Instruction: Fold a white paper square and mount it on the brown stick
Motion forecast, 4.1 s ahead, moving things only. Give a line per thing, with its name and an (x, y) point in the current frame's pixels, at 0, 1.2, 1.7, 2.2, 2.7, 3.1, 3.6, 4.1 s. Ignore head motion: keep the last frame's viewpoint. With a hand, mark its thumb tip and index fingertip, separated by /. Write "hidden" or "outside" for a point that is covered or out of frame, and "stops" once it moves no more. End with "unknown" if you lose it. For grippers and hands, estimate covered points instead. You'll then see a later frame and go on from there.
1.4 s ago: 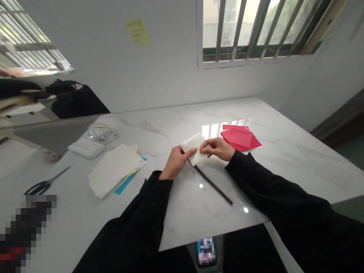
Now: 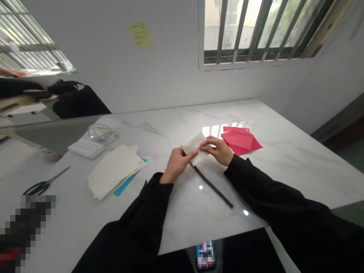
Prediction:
right hand: (200, 149)/(199, 150) (199, 148)/(200, 149) (199, 148)/(200, 149) (199, 147)/(200, 148) (200, 148)/(200, 149) (200, 148)/(201, 149) (200, 147)/(200, 147) (200, 147)/(200, 140)

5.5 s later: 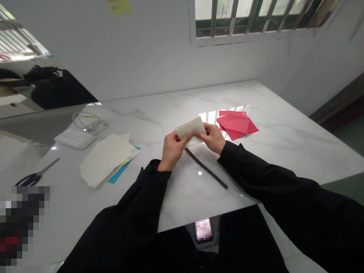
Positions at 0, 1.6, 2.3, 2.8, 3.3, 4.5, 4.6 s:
white folded paper pinwheel: (192, 130) (191, 133) (193, 136) (194, 138) (191, 132) (195, 129) (196, 128)

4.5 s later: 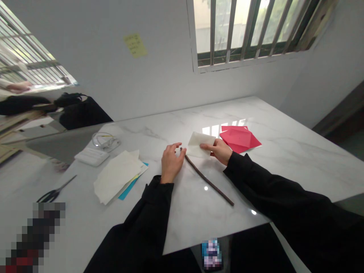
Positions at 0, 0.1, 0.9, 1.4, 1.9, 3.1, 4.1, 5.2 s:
white folded paper pinwheel: (201, 144) (201, 144) (198, 154) (202, 149) (205, 153) (205, 156) (206, 158) (196, 148)
brown stick: (205, 179) (205, 179) (205, 179) (204, 186) (175, 198) (173, 195) (185, 201) (177, 205)
left hand: (183, 149)/(182, 144) (183, 148)/(182, 144) (181, 151)/(173, 145) (185, 156)/(183, 151) (197, 153)/(196, 143) (192, 150)/(197, 143) (202, 161)/(205, 149) (193, 150)/(195, 146)
right hand: (199, 146)/(199, 142) (199, 145)/(199, 142) (202, 148)/(201, 152) (202, 149)/(200, 146) (205, 154)/(204, 152) (204, 154)/(206, 151) (206, 156)/(206, 153) (198, 149)/(198, 142)

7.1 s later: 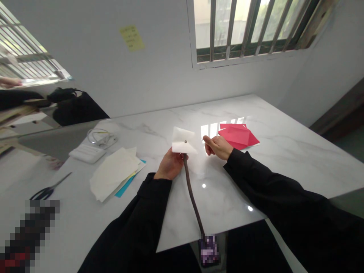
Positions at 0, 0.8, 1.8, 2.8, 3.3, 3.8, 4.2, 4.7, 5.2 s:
white folded paper pinwheel: (185, 141) (189, 144) (192, 146) (193, 147) (193, 147) (196, 148) (196, 148) stops
brown stick: (191, 195) (190, 200) stops
left hand: (183, 143)/(185, 141) (188, 145)/(189, 144) (191, 146)/(192, 145) (191, 146)/(194, 144) (191, 145)/(194, 143) (194, 148)/(197, 147) (194, 149)/(196, 146) (192, 147)/(193, 145) (191, 146)/(194, 143)
right hand: (203, 135)/(206, 150) (204, 135)/(209, 151) (204, 134)/(207, 147) (203, 136)/(206, 147) (204, 134)/(207, 146) (205, 133)/(206, 144) (204, 134)/(206, 144) (204, 134)/(207, 146) (205, 133)/(203, 136)

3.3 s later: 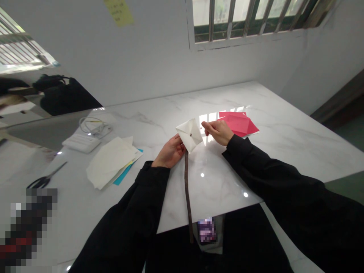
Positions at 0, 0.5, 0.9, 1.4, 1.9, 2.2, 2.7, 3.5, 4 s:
white folded paper pinwheel: (190, 135) (193, 137) (193, 136) (190, 135) (191, 135) (192, 135) (190, 135) (176, 127) (176, 130)
brown stick: (187, 189) (186, 191) (186, 191) (186, 189) (187, 189) (187, 189) (187, 189) (202, 165) (204, 166)
left hand: (188, 133)/(191, 132) (191, 136)/(194, 135) (191, 137)/(193, 134) (189, 135)/(190, 134) (188, 134)/(191, 131) (189, 134)/(191, 134) (188, 134)/(191, 132) (173, 127)/(175, 127) (174, 129)/(174, 128)
right hand: (201, 122)/(205, 135) (202, 120)/(203, 133) (202, 122)/(203, 132) (201, 122)/(204, 134) (202, 121)/(200, 125) (203, 120)/(203, 128) (202, 121)/(199, 122) (193, 136)/(195, 147) (190, 159)/(198, 160)

